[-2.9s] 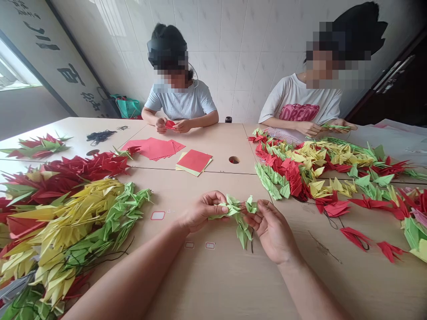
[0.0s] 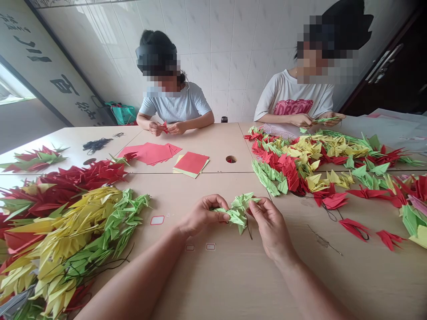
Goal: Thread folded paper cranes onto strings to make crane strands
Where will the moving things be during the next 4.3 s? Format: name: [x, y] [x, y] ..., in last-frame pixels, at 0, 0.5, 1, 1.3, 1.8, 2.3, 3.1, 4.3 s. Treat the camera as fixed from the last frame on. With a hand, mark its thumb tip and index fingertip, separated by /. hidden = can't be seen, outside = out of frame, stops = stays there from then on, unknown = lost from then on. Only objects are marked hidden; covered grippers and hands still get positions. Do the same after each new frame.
left hand: [231, 217]/[226, 212] [227, 207]/[222, 205] [232, 217]/[228, 216] [227, 206]/[222, 205] [227, 205]/[222, 204] [230, 208]/[225, 206] [226, 206]/[220, 203] [220, 201]/[213, 198]
right hand: [251, 201]/[249, 204] [254, 202]/[255, 203] [251, 204]/[250, 204] [254, 202]/[256, 206] [250, 206]/[252, 209] [244, 211]/[241, 213] [249, 205]/[247, 200] [251, 211]/[248, 200]

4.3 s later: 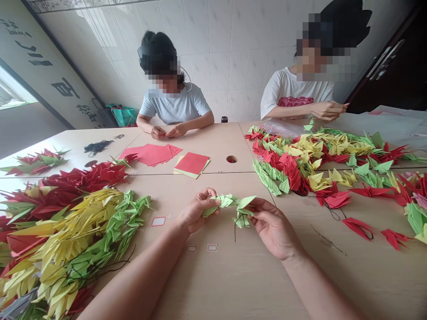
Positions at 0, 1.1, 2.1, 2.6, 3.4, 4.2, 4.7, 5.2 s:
strand of light green paper cranes: [236, 207] [234, 214] [236, 221] [229, 210] [233, 209] [233, 205] [235, 204] [240, 210]
left hand: [221, 201]/[214, 198] [225, 205]/[220, 201] [235, 217]/[233, 208] [226, 204]/[222, 201] [223, 203]/[220, 200] [224, 202]/[219, 199] [225, 203]/[221, 200] [230, 210]/[227, 206]
right hand: [253, 211]/[250, 200] [245, 207]/[242, 202] [237, 214]/[233, 215] [235, 216]/[236, 205] [242, 209]/[240, 205] [241, 222]/[242, 198] [249, 204]/[248, 214] [256, 198]/[251, 208]

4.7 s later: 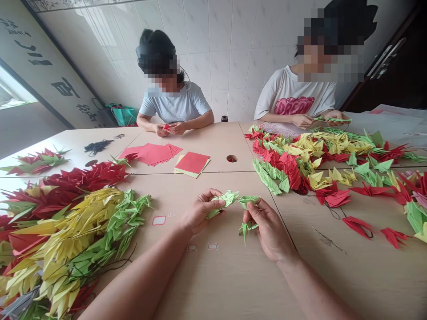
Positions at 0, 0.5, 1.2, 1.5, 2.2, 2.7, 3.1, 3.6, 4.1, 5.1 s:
strand of light green paper cranes: [235, 204] [240, 209] [239, 212] stops
left hand: [225, 202]/[221, 199] [230, 209]/[227, 205] [233, 213]/[231, 210] [232, 211]/[230, 209] [231, 211]/[225, 205] [230, 207]/[225, 204] [230, 208]/[224, 204] [232, 211]/[229, 202] [232, 209]/[227, 202] [237, 212]/[234, 208]
right hand: [249, 203]/[248, 213] [256, 198]/[251, 207] [248, 202]/[248, 208] [244, 205]/[247, 212] [242, 207]/[240, 201] [250, 202]/[249, 205] [241, 208]/[241, 211] [240, 209]/[239, 211] [237, 211]/[238, 200] [240, 209]/[240, 210]

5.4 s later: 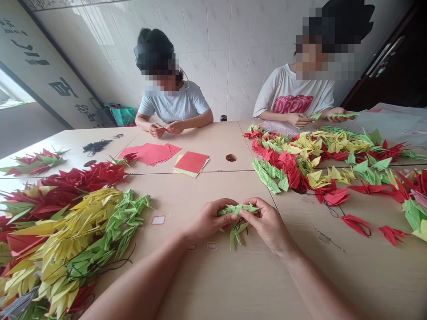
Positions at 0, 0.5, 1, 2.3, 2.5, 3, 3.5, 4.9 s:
strand of light green paper cranes: [238, 213] [237, 214] [234, 213] [227, 205] [226, 204] [224, 204] [227, 204] [230, 206]
left hand: [238, 216]/[239, 209] [236, 212]/[235, 221] [235, 209]/[234, 216] [225, 196]/[226, 202] [226, 197]/[229, 203] [224, 195]/[226, 201] [227, 198]/[229, 203] [230, 203]/[232, 207]
right hand: [240, 209]/[241, 205] [237, 213]/[235, 209] [243, 205]/[236, 200] [242, 209]/[242, 208] [242, 208]/[242, 212] [230, 224]/[230, 210] [235, 213]/[235, 209] [242, 206]/[236, 200]

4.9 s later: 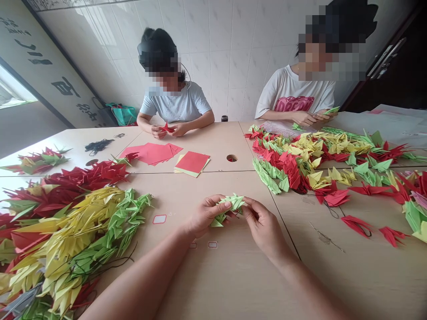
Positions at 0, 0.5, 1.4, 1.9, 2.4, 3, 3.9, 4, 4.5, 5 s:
strand of light green paper cranes: [231, 205] [232, 204] [238, 205] [236, 207] [239, 206] [240, 206] [243, 208] [243, 208] [244, 211] [242, 214]
left hand: [231, 203]/[233, 207] [230, 201]/[232, 205] [235, 208]/[236, 210] [236, 209]/[236, 211] [237, 210]/[237, 212] [240, 212]/[239, 213] [237, 205]/[240, 209] [236, 205]/[241, 207] [236, 205]/[239, 202] [225, 196]/[236, 195]
right hand: [243, 206]/[237, 200] [244, 204]/[239, 202] [253, 201]/[248, 196] [252, 203]/[241, 199] [240, 208]/[240, 199] [240, 207]/[239, 207] [239, 208]/[238, 208] [238, 209]/[238, 209] [234, 214]/[235, 214] [234, 214]/[234, 214]

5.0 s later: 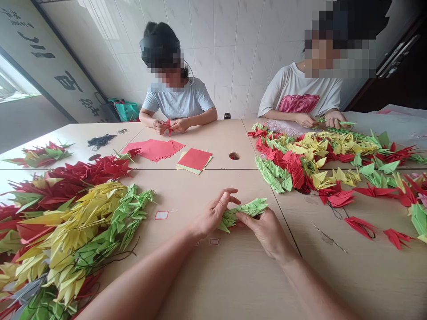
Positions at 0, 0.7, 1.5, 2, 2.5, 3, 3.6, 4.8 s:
strand of light green paper cranes: [244, 212] [243, 209] [251, 204] [251, 205] [251, 204] [251, 205] [253, 204] [253, 209]
left hand: [228, 193]/[238, 193] [225, 202]/[231, 183] [237, 212]/[238, 198] [239, 213]/[241, 206] [241, 216]/[241, 203] [240, 215]/[239, 210] [238, 212]/[237, 211] [234, 215]/[244, 207]
right hand: [237, 212]/[237, 211] [240, 207]/[241, 207] [248, 203]/[250, 202] [248, 206]/[253, 207] [249, 204]/[255, 206] [249, 206]/[253, 207] [250, 203]/[256, 205] [239, 210]/[242, 204]

